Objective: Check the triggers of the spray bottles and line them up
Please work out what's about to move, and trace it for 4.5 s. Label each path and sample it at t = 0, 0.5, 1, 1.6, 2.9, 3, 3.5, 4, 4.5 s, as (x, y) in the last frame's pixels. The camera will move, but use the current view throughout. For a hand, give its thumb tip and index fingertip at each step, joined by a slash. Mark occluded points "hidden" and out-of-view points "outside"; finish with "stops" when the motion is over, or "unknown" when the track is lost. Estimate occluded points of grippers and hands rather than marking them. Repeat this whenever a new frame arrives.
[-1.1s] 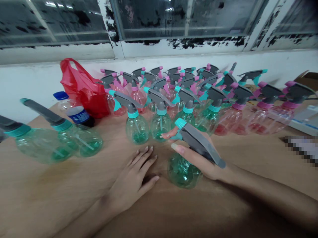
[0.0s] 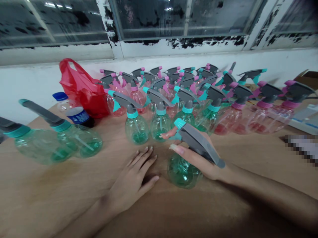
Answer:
green spray bottle with grey trigger head: (186, 161) (189, 164) (182, 166) (115, 189) (108, 134) (107, 134) (106, 130) stops
green spray bottle with grey trigger head: (135, 124) (135, 124) (135, 124) (135, 124) (132, 133) (131, 135) (138, 161) (182, 168) (192, 160)
left hand: (157, 177)/(157, 156) (156, 177)/(157, 157) (161, 186)/(161, 158) (131, 199)/(121, 169) (110, 140)/(98, 122) (109, 141)/(98, 122) (143, 182)/(129, 145) (181, 190)/(172, 156) (191, 186)/(181, 151)
right hand: (172, 150)/(169, 141) (176, 151)/(178, 153) (168, 157)/(163, 143) (67, 193)/(81, 165) (111, 107)/(118, 102) (111, 108)/(118, 104) (113, 131)/(125, 127) (200, 194)/(180, 144) (186, 150)/(173, 136)

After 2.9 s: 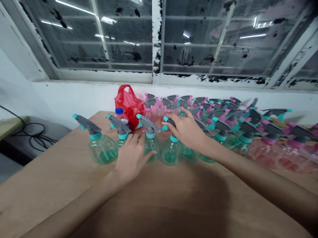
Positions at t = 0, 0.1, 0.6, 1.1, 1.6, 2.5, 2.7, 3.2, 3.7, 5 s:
green spray bottle with grey trigger head: (172, 146) (172, 148) (188, 172) (218, 188) (227, 183) (235, 179) (233, 181) (233, 181) (234, 181) (236, 182)
left hand: (153, 149)/(147, 133) (153, 150)/(147, 132) (190, 194)/(176, 157) (223, 211)/(212, 174) (231, 209)/(217, 172) (207, 196)/(200, 171) stops
right hand: (166, 124)/(166, 119) (167, 125)/(168, 121) (182, 145)/(182, 142) (257, 214)/(230, 165) (236, 171)/(224, 157) (232, 161)/(223, 156) (230, 163)/(218, 153) (231, 165)/(217, 151) (231, 169)/(218, 151) (232, 167)/(225, 153)

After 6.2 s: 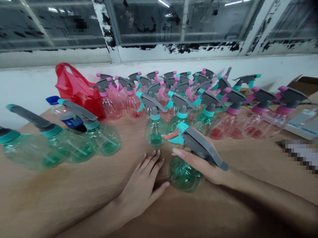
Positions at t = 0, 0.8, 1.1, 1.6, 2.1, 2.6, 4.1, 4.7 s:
right hand: (174, 154)/(169, 140) (176, 153)/(170, 142) (177, 153)/(172, 142) (177, 154)/(171, 143) (178, 151)/(175, 148) (177, 152)/(172, 143) (178, 153)/(172, 141) (182, 167)/(181, 141)

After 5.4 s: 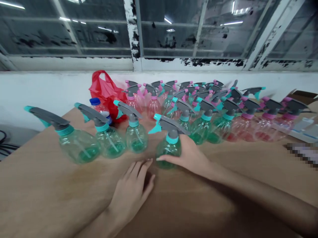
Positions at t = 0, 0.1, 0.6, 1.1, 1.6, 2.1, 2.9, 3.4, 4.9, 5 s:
green spray bottle with grey trigger head: (169, 147) (163, 141) (159, 131) (159, 129) stops
green spray bottle with grey trigger head: (183, 126) (183, 126) (183, 126) (183, 126) (183, 126) (180, 125) (211, 177) (253, 187) (228, 150) (229, 151)
left hand: (150, 174)/(152, 163) (150, 175)/(152, 164) (151, 174)/(152, 163) (152, 174)/(152, 164) (151, 174)/(152, 163) (151, 170)/(153, 161) (207, 197)/(201, 163) (249, 209)/(235, 172) (195, 174)/(194, 157) (195, 175)/(194, 158)
right hand: (161, 158)/(168, 137) (154, 150)/(164, 127) (149, 136)/(161, 119) (150, 134)/(161, 117) (187, 127)/(189, 130) (173, 128)/(184, 118) (215, 196)/(216, 167) (256, 178)/(240, 151) (219, 138)/(211, 132) (219, 140)/(211, 132)

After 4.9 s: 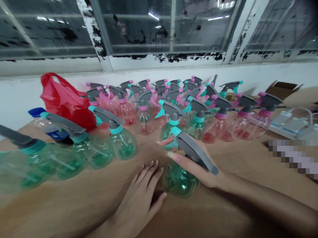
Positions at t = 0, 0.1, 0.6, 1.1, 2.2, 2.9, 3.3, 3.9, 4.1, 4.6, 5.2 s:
green spray bottle with grey trigger head: (183, 171) (183, 173) (184, 174) (184, 175) (187, 174) (186, 175) (188, 175) stops
right hand: (170, 158)/(166, 148) (170, 161)/(166, 148) (170, 163)/(166, 148) (171, 161)/(167, 148) (172, 160)/(169, 149) (172, 157)/(168, 149) (172, 160)/(172, 153) (173, 158)/(170, 149) (173, 158)/(170, 148) (174, 159)/(168, 146) (174, 161)/(169, 143)

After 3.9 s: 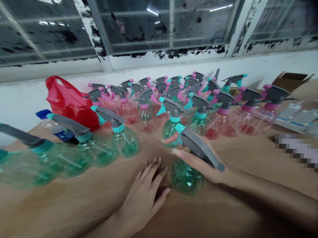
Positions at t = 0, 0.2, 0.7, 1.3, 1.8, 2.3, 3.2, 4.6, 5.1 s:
left hand: (165, 188)/(167, 169) (166, 188)/(167, 170) (166, 189)/(167, 169) (166, 189)/(167, 169) (166, 189)/(167, 169) (166, 188)/(167, 169) (166, 188)/(167, 169) (165, 188)/(166, 170) (159, 193)/(162, 174)
right hand: (174, 154)/(171, 145) (175, 154)/(171, 145) (175, 155)/(169, 142) (175, 157)/(170, 140) (174, 157)/(179, 154) (176, 154)/(172, 144) (175, 155)/(170, 142) (177, 158)/(177, 149) (189, 174)/(190, 145)

